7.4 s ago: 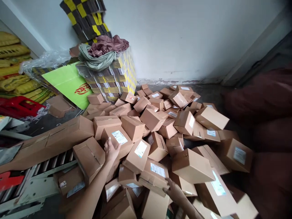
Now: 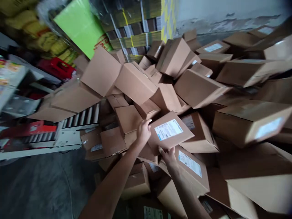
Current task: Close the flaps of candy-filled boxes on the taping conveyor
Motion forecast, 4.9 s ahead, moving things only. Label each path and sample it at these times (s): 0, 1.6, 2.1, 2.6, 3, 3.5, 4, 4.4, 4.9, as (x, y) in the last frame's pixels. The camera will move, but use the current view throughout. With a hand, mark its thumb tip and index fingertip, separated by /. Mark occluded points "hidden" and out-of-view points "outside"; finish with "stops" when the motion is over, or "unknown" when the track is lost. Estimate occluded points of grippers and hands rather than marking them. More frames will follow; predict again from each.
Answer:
cardboard box with blue-white shipping label: (170, 132) (163, 132) stops
taped cardboard box with shipping label: (136, 83) (133, 85) (191, 78) (229, 54) stops
plain taped cardboard box: (101, 71) (101, 71) (101, 71) (101, 71) (101, 71) (126, 85) (131, 83) (135, 82) (137, 78)
left hand: (154, 126)/(153, 119) (130, 117)/(122, 114) (131, 116)/(123, 113) (132, 116)/(123, 113) (130, 112)/(119, 110) (117, 94)/(117, 97) unknown
right hand: (161, 147)/(169, 142) (139, 87)/(144, 71) (203, 63)/(199, 68) (159, 92)/(170, 86) (158, 91)/(169, 83) (158, 90)/(168, 83) (163, 89)/(167, 84) (160, 91)/(167, 84) (161, 91)/(167, 84)

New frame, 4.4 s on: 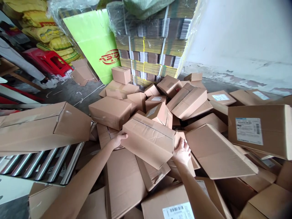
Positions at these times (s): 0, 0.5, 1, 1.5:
plain taped cardboard box: (148, 139) (152, 137) (146, 117) (127, 96)
left hand: (129, 137)/(131, 131) (122, 134)/(128, 135) (156, 144)/(150, 125) (129, 110)/(125, 95)

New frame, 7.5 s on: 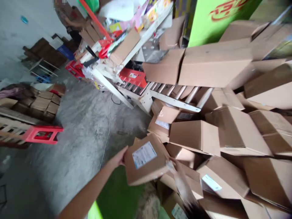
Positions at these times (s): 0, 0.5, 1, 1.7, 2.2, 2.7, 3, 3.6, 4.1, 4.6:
small cardboard box with loose tape: (146, 160) (155, 170) (203, 180) (215, 183) (218, 184) (217, 185) (216, 184) (215, 185) (217, 187) (219, 189)
left hand: (130, 146)/(134, 155) (142, 151)/(143, 159) (183, 168)/(183, 175) (215, 181)/(206, 166) (220, 190)/(217, 180) (215, 183)/(212, 180) (215, 181)/(211, 178) (214, 181)/(211, 178) (215, 181)/(214, 178) (215, 181)/(214, 177)

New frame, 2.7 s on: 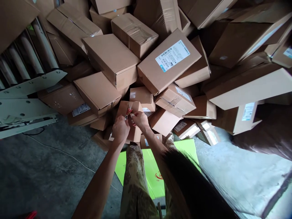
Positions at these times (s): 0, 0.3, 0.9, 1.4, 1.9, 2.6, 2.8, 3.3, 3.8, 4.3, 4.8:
left hand: (126, 120)/(125, 120) (125, 120)/(124, 120) (125, 120)/(125, 119) (125, 120)/(125, 117) (125, 120)/(125, 117) (124, 120)/(124, 117) (123, 120)/(123, 117) (123, 120)/(123, 118) (123, 120)/(123, 118) (123, 119)/(122, 117) (120, 116)/(120, 114)
right hand: (131, 116)/(130, 117) (129, 111)/(129, 113) (131, 113)/(131, 113) (132, 113)/(131, 115) (131, 116)/(130, 116) (133, 131)/(132, 131) (141, 142)/(139, 143) (138, 123)/(136, 120) (131, 125)/(126, 120) (129, 126)/(126, 119) unknown

